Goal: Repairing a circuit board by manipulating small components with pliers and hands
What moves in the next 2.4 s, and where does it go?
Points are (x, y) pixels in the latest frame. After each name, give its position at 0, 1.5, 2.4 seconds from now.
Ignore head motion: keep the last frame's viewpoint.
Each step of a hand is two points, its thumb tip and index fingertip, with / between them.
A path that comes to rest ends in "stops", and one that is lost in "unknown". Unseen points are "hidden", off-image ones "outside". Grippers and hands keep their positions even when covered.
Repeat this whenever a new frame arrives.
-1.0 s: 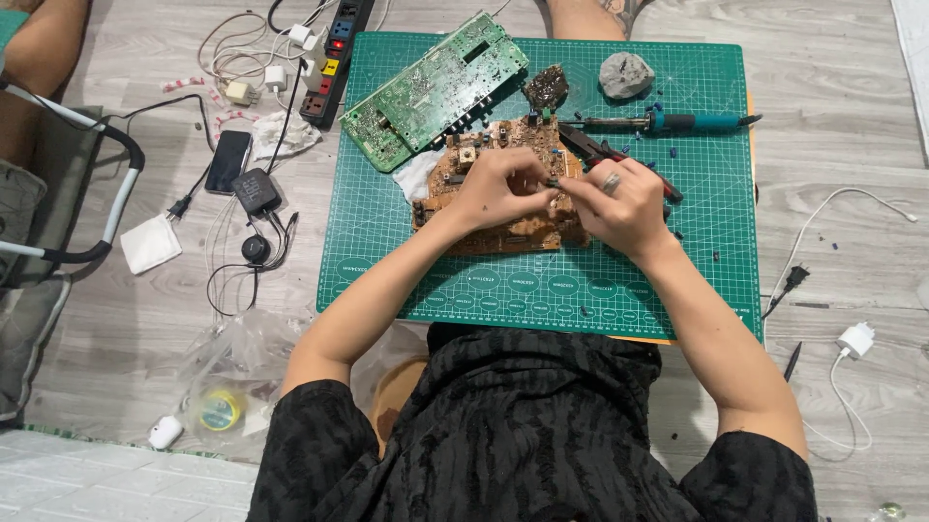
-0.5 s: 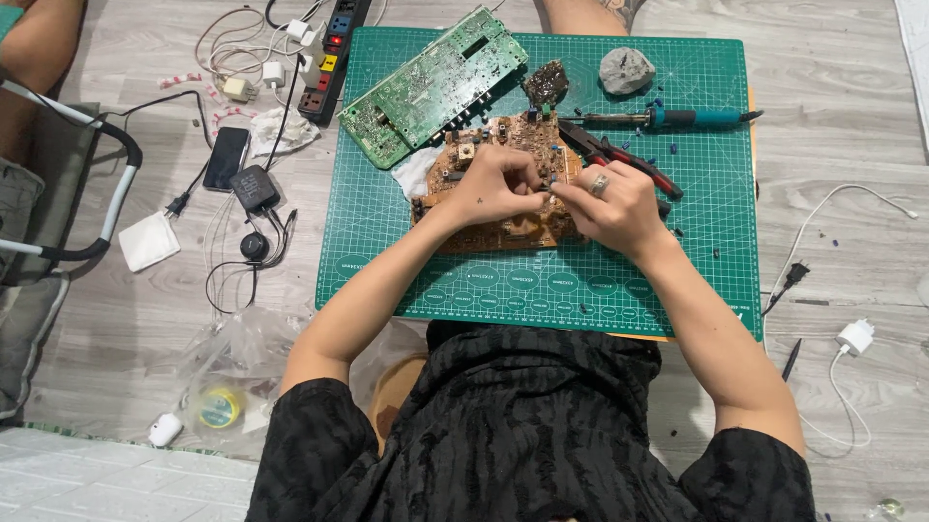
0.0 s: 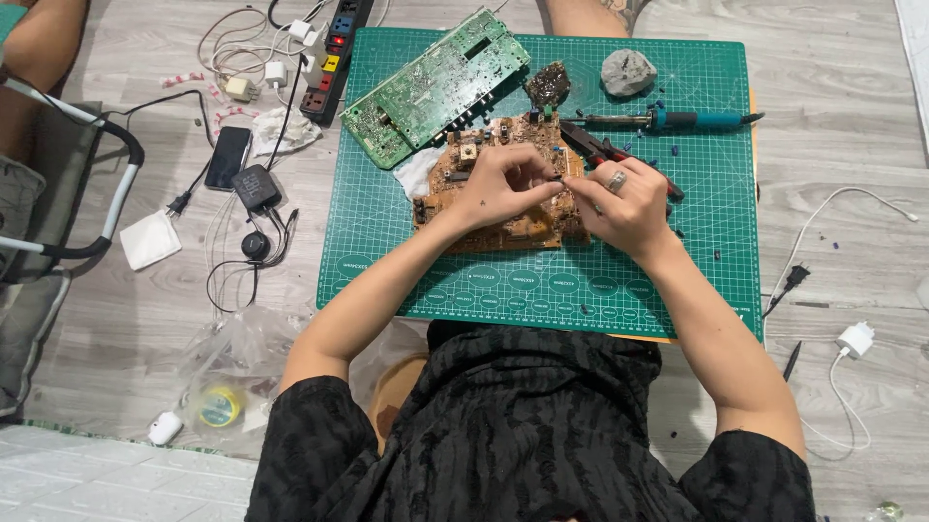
left hand: (556, 185)/(552, 182) (537, 215)/(528, 210) (563, 178)/(559, 169)
right hand: (577, 176)/(573, 184) (552, 191)/(550, 204) (573, 169)/(572, 173)

